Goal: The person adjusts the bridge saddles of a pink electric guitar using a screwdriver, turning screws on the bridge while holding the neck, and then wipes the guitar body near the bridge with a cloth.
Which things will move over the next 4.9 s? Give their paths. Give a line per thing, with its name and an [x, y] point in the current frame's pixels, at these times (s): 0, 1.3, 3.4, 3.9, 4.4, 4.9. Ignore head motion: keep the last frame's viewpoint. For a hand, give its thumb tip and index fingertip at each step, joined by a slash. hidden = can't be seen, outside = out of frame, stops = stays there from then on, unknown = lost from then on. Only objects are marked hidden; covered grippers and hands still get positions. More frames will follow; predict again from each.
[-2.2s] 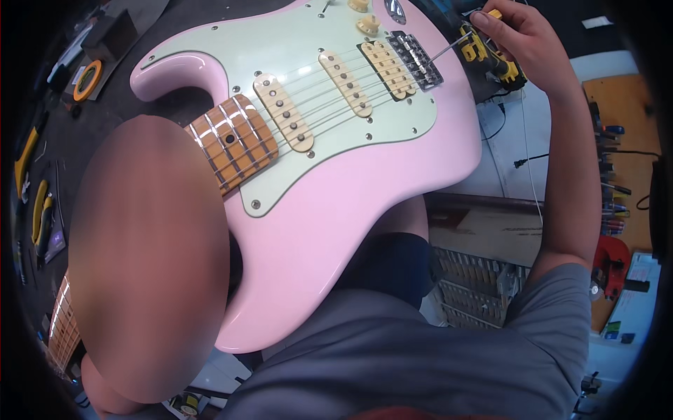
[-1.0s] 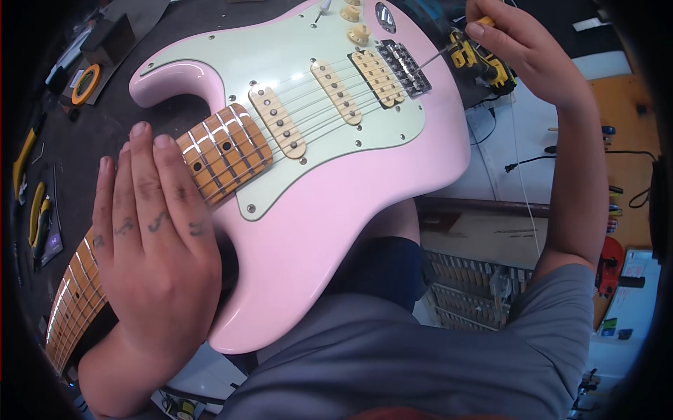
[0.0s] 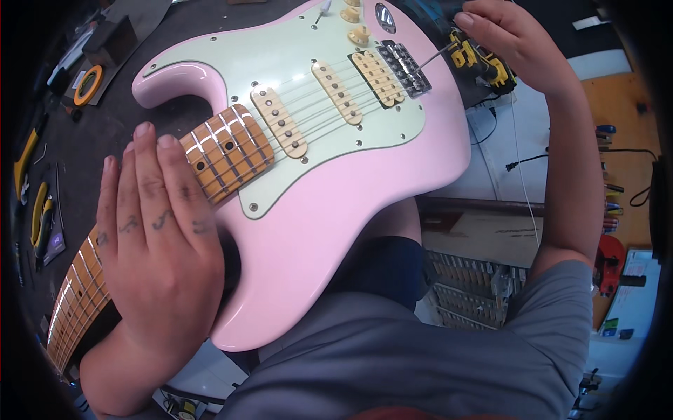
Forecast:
yellow-handled screwdriver: [454, 43] [454, 46] [460, 40] [463, 46] [468, 59] [466, 55]
right hand: [446, 8]/[477, 34] [455, 34]/[484, 50] [461, 31]/[475, 39] [472, 41]/[467, 39] [482, 59]/[473, 46] [477, 50]/[478, 51]

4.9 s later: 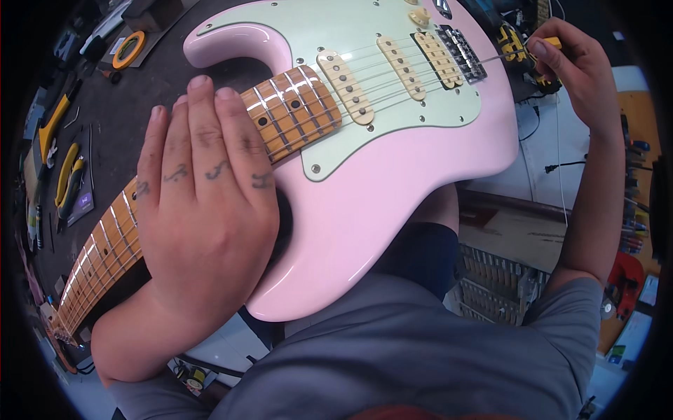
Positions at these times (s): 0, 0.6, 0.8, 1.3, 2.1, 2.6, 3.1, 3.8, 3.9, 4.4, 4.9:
yellow-handled screwdriver: [523, 50] [513, 48] [503, 37] [484, 18] [462, 0] [459, 6] stops
left hand: [210, 149]/[224, 88] [218, 143]/[230, 80] [214, 142]/[227, 82] [223, 138]/[225, 89] [218, 145]/[217, 98] [257, 156]/[256, 73] [428, 28]/[420, 22] [421, 28]/[422, 20] [422, 28]/[421, 20] [422, 27]/[418, 21] [427, 29]/[422, 24]
right hand: [534, 47]/[534, 49] [518, 30]/[533, 44] [522, 26]/[536, 48] [543, 10]/[546, 32] [465, 6]/[470, 2] [449, 40]/[439, 34] [438, 39]/[426, 29] stops

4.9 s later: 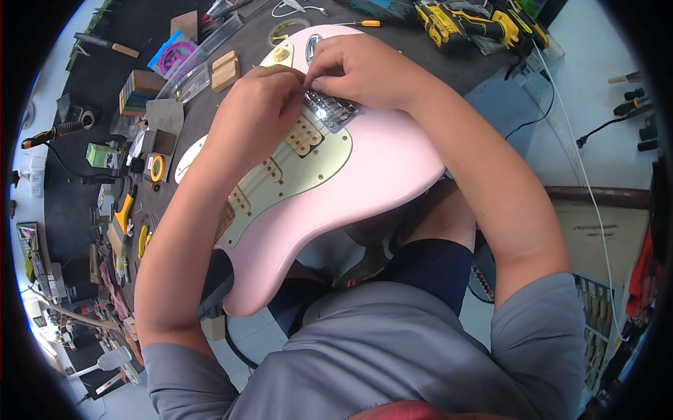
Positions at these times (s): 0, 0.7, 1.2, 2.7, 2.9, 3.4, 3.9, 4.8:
left hand: [297, 97]/[297, 92] [304, 101]/[301, 92] [303, 99]/[299, 93] [309, 104]/[305, 94] [309, 104]/[305, 94] [310, 114]/[303, 106] [310, 112]/[303, 104] [316, 118]/[300, 113]
right hand: [322, 85]/[312, 82] [326, 90]/[312, 83] [325, 91]/[312, 82] [326, 97]/[311, 84] [326, 95]/[310, 83] [331, 96]/[313, 84] [330, 100]/[313, 84] [340, 105]/[310, 83]

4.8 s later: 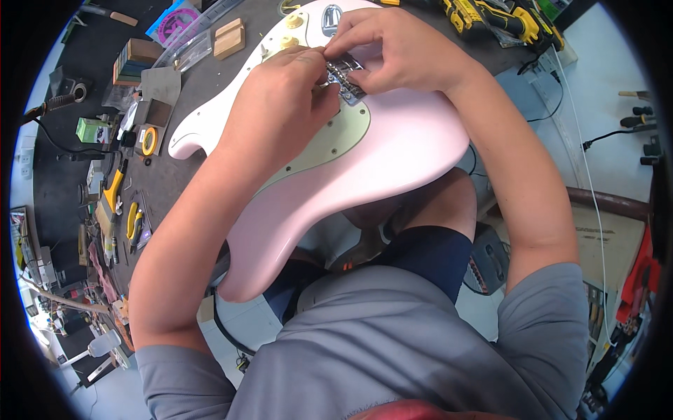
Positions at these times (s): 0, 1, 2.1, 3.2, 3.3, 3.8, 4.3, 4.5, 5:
pink electric guitar: [293, 165] [272, 155] [279, 151] stops
yellow-handled screwdriver: [385, 2] [385, 2] [385, 2] [385, 2] [385, 2] outside [402, 24] [394, 23] [388, 25]
left hand: [331, 90]/[315, 83] [268, 164]/[258, 109] [297, 208]/[254, 125] [294, 205]/[249, 126] stops
right hand: [359, 79]/[327, 53] [368, 30]/[358, 32] [364, 68]/[341, 63] [387, 11]/[375, 2] outside outside [417, 24]/[407, 5] [407, 22]/[397, 6] [400, 25]/[392, 8]

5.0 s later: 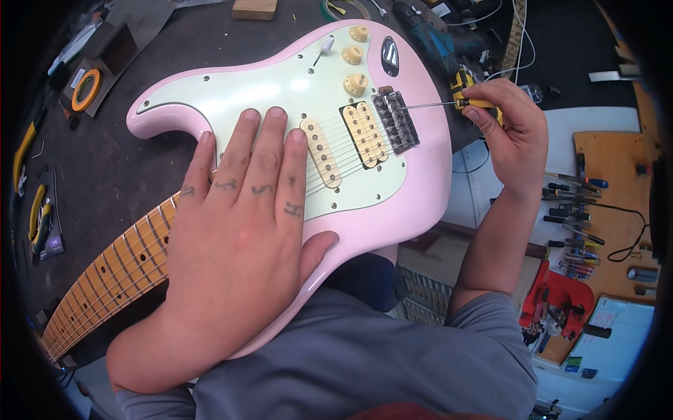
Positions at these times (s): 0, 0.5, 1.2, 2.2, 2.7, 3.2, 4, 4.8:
pink electric guitar: [312, 170] [303, 172] hidden [305, 172] [304, 172] [306, 171] [319, 179] [316, 183]
yellow-handled screwdriver: [456, 103] [451, 110] [441, 100] [444, 101] [447, 93] [446, 87] [456, 80] [484, 99]
left hand: [305, 236]/[293, 134] [296, 234]/[275, 131] unknown
right hand: [465, 110]/[469, 95] [472, 119]/[469, 102] [459, 101]/[472, 94] [459, 100]/[470, 94] [457, 85]/[473, 95] [459, 90]/[461, 78] [447, 77]/[442, 60] [474, 89]/[466, 81]

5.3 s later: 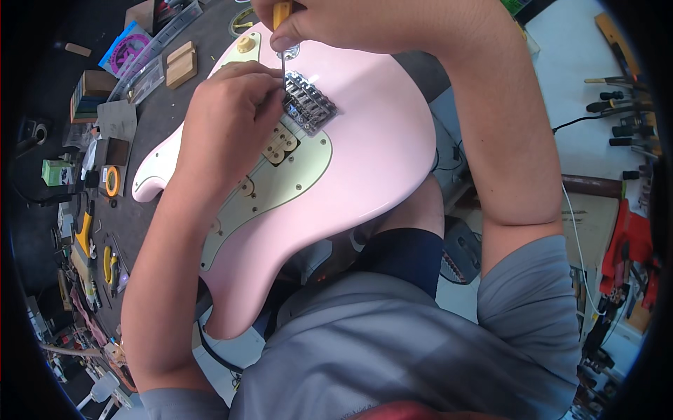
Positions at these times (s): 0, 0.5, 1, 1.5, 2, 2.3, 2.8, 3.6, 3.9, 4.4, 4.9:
pink electric guitar: [258, 192] [257, 192] [257, 192] [255, 192] [231, 199] [231, 199] [231, 200] [245, 191] [241, 193] [240, 189] [234, 194]
yellow-handled screwdriver: [283, 44] [273, 35] [291, 46] [302, 40] [297, 47] [303, 47] [315, 41] [319, 30] [314, 34] [305, 37] [292, 42]
left hand: [275, 94]/[279, 83] [275, 96]/[279, 83] [271, 99]/[279, 81] [266, 101]/[280, 78] [180, 178]/[192, 137] [139, 201]/[139, 163] [160, 218]/[153, 189] [188, 272]/[164, 224] [183, 259]/[160, 220] [178, 249]/[158, 218] [164, 239]/[151, 213]
right hand: [312, 23]/[306, 22] [303, 15]/[310, 6] [300, 34]/[314, 20] [305, 28]/[321, 20] [292, 40]/[310, 24] [287, 41]/[330, 23] [322, 34]/[313, 16] [320, 25]/[319, 10] [319, 23]/[316, 13] [308, 28]/[299, 25] [279, 26]/[280, 20]

